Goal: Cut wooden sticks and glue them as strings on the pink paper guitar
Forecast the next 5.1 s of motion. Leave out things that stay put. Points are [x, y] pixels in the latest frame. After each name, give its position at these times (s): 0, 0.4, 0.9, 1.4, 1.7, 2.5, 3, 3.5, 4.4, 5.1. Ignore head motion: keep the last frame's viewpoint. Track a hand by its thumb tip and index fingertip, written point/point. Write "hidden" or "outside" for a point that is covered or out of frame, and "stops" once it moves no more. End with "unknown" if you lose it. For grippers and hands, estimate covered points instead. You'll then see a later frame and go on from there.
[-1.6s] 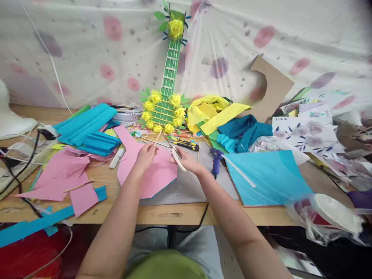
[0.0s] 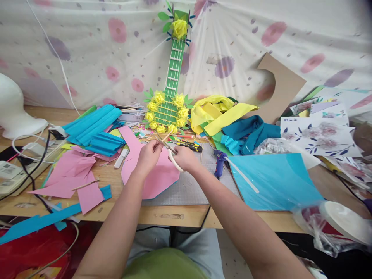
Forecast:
left hand: [162, 145]/[162, 148] [159, 144]/[157, 152] [156, 144]/[157, 147] [155, 145]/[156, 152] [156, 147]/[156, 150] [156, 147]/[157, 149] [156, 147]/[158, 153] [155, 147]/[157, 153] [155, 148]/[155, 155] [158, 147]/[160, 151]
right hand: [170, 156]/[173, 157] [166, 155]/[168, 154] stops

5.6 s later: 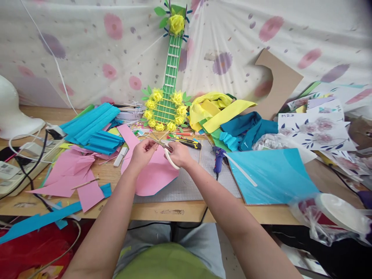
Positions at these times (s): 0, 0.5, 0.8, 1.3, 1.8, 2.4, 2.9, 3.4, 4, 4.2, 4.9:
left hand: [157, 145]/[157, 146] [156, 145]/[157, 149] [157, 145]/[157, 146] [158, 145]/[159, 150] [158, 143]/[158, 151] [159, 144]/[159, 152] [159, 143]/[161, 148] [158, 143]/[159, 149] [159, 144]/[159, 151] [159, 144]/[158, 151] [162, 145]/[164, 150]

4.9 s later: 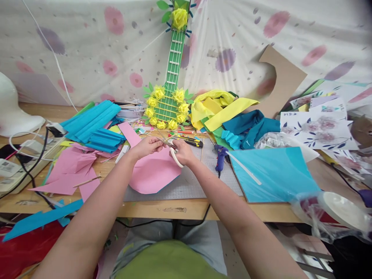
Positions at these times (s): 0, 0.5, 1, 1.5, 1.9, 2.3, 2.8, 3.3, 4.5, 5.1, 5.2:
white-handled scissors: [173, 148] [174, 146] [174, 147] [176, 147] [188, 152] [195, 155] [195, 155] [189, 155] [189, 148] [178, 150] [179, 150]
left hand: [165, 143]/[166, 148] [166, 141]/[165, 147] [166, 142]/[165, 149] [161, 137]/[161, 144] [162, 141]/[161, 146] [168, 146]/[166, 149] [176, 152]/[169, 148] [164, 143]/[163, 147] [167, 145]/[167, 147] [169, 143]/[172, 143] [170, 143]/[173, 143]
right hand: [171, 151]/[173, 151] [173, 149]/[175, 148] [173, 150]/[175, 149] [173, 151]/[177, 148] [189, 159]/[195, 155] [170, 139]/[172, 143] [170, 135]/[168, 146] [180, 145]/[179, 146] [185, 152]/[191, 146] [172, 156]/[178, 152] [174, 156]/[179, 150]

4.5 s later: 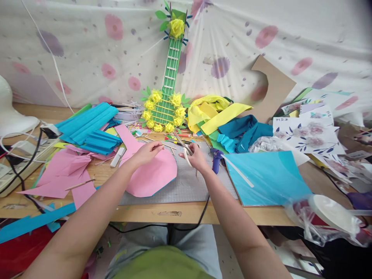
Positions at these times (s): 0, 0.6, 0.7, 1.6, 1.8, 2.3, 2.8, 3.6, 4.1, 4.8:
white-handled scissors: [185, 150] [174, 153] [175, 153] [185, 151] [185, 152] [190, 153] [185, 153] [183, 153] stops
wooden stick: [164, 145] [164, 144] [165, 144] [176, 140] [176, 140] [180, 143] [177, 143] [174, 143] stops
left hand: [163, 147]/[164, 150] [165, 146]/[169, 145] [166, 145]/[169, 145] [177, 141]/[179, 145] [177, 142]/[178, 145] [180, 142]/[179, 148] [179, 144]/[179, 148] [176, 144]/[175, 144] [174, 143]/[171, 145] [174, 142]/[172, 147]
right hand: [182, 155]/[187, 149] [168, 158]/[174, 154] [170, 158]/[175, 153] [179, 155]/[186, 155] [179, 154]/[186, 155] [184, 154]/[190, 158] [181, 157]/[185, 156] [178, 156]/[184, 155] stops

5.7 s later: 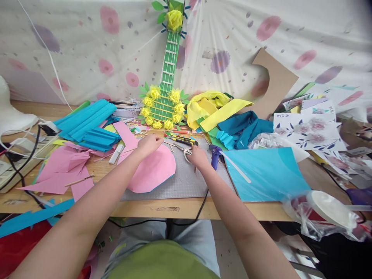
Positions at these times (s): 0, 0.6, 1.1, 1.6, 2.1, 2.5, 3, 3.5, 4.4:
wooden stick: [162, 139] [152, 160] [151, 172] [155, 172] [153, 173] [154, 174] [152, 170] [141, 148] [137, 151]
long wooden stick: hidden hidden [155, 140] [155, 140] [155, 140] [155, 140] [155, 140] [156, 139] [146, 164]
left hand: [162, 140]/[158, 147] [168, 141]/[170, 153] [148, 165]/[144, 165] [153, 174]/[151, 172] [153, 174]/[149, 172] [152, 174]/[149, 173] [148, 171]/[147, 171] [143, 151]/[141, 151] [143, 159]/[139, 161]
right hand: [189, 156]/[191, 150] [166, 155]/[165, 154] [166, 164]/[167, 164] [172, 155]/[172, 156] [170, 164]/[170, 162] [172, 154]/[171, 155] [176, 150]/[176, 152] [168, 143]/[169, 143] [163, 154]/[162, 156]

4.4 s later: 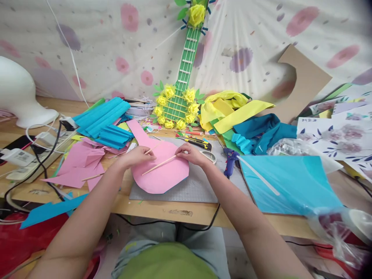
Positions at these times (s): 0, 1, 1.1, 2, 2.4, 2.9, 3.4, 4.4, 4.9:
wooden stick: [151, 150] [163, 154] [162, 154] [162, 156] [159, 153] [177, 137] [183, 146] [185, 151] [186, 154]
long wooden stick: [160, 164] [162, 164] [162, 164] [163, 164] [164, 161] [191, 141] [197, 136] [190, 148] [160, 145]
left hand: [157, 159]/[152, 160] [158, 167]/[154, 166] [158, 167]/[154, 166] [158, 167]/[155, 167] [159, 163]/[156, 162] [174, 137]/[174, 140] [179, 143]/[182, 145] [188, 148]/[185, 150] [176, 146]/[173, 149]
right hand: [176, 155]/[175, 156] [183, 153]/[180, 153] [182, 154]/[180, 153] [182, 155]/[180, 154] [185, 155]/[184, 156] [201, 150]/[200, 150] [205, 153]/[204, 151] [192, 149]/[191, 148] [205, 159]/[204, 155]

